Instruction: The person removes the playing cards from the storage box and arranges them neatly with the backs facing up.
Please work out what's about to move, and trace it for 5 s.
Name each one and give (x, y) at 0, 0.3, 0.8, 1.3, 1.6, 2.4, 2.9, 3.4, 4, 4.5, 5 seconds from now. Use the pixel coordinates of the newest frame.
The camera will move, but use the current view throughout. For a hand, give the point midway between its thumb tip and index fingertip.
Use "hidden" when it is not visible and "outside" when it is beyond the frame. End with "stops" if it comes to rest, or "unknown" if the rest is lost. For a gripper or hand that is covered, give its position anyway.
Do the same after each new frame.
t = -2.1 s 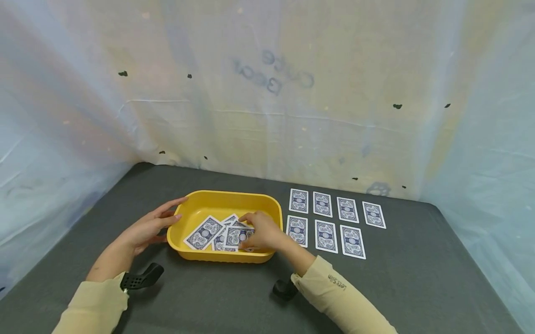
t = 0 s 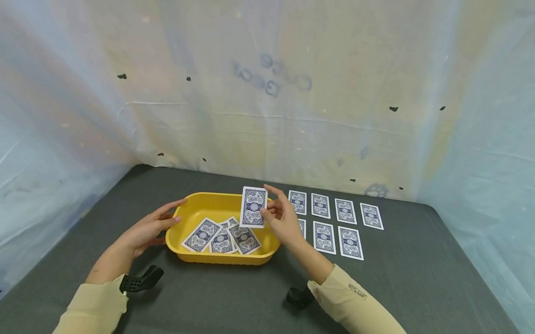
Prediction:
blue-backed playing card: (253, 207) (265, 207) (282, 215) (299, 220) (310, 223) (334, 233) (354, 236) (371, 239) (378, 247) stops
right hand: (258, 199) (269, 199) (286, 207) (304, 212) (314, 215) (339, 225) (359, 228) (376, 233) (382, 239) stops

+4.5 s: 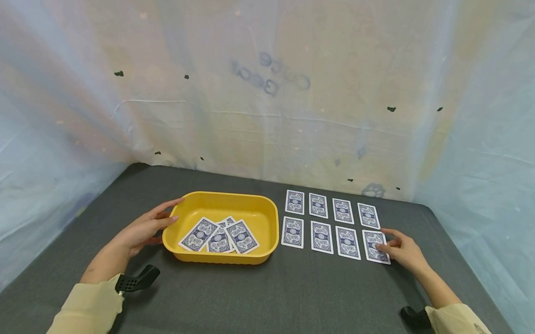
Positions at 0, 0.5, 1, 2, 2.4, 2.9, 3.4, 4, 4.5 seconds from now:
right hand: (377, 239) (376, 239) (352, 227) (283, 202) (266, 199) (242, 208) (234, 225) (235, 236) (238, 237)

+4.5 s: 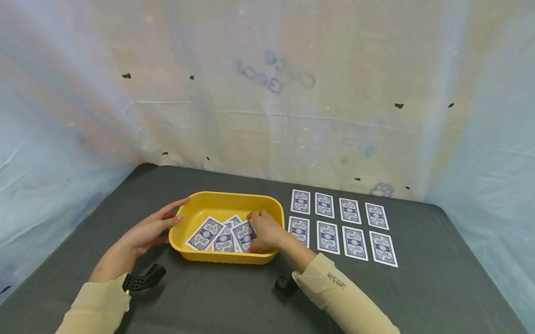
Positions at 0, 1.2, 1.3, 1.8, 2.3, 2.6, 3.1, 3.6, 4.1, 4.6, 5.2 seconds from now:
blue-backed playing card: (246, 236) (263, 215) (268, 215) (292, 233) (298, 255) (296, 264) (294, 272) (292, 274) (288, 271) stops
right hand: (243, 236) (268, 206) (273, 207) (296, 224) (302, 245) (302, 254) (301, 263) (299, 264) (293, 242) (265, 221) (237, 217)

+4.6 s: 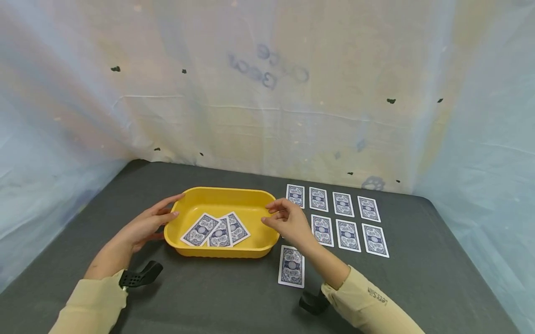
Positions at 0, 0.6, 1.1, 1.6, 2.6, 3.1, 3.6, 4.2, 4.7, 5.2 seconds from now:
blue-backed playing card: (220, 233) (220, 233) (220, 233) (220, 233) (216, 235) (219, 231) (234, 210) (254, 211) (269, 223) (289, 235)
right hand: (261, 216) (233, 212) (223, 216) (219, 228) (217, 234) (223, 225) (241, 202) (260, 206) (276, 217) (294, 229)

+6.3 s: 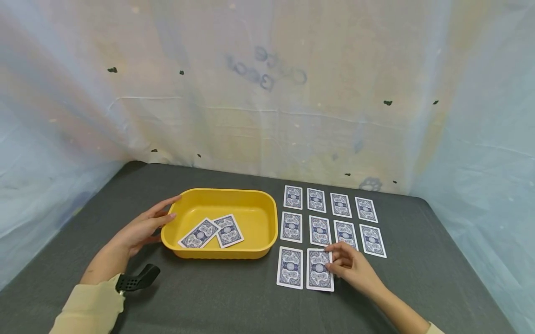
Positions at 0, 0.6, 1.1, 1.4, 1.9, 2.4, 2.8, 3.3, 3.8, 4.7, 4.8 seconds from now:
right hand: (322, 260) (318, 265) (314, 266) (314, 266) (311, 247) (282, 222) (257, 213) (231, 212) (224, 216) (225, 234) (227, 236)

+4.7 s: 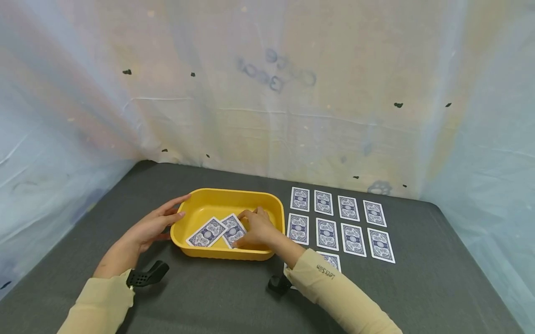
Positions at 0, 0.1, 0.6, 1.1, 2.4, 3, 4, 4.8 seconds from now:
blue-backed playing card: (234, 231) (233, 231) (237, 219) (244, 210) (286, 220) (308, 229) (341, 257) (359, 275)
right hand: (232, 234) (234, 236) (240, 218) (244, 209) (286, 222) (307, 232) (341, 258) (361, 275)

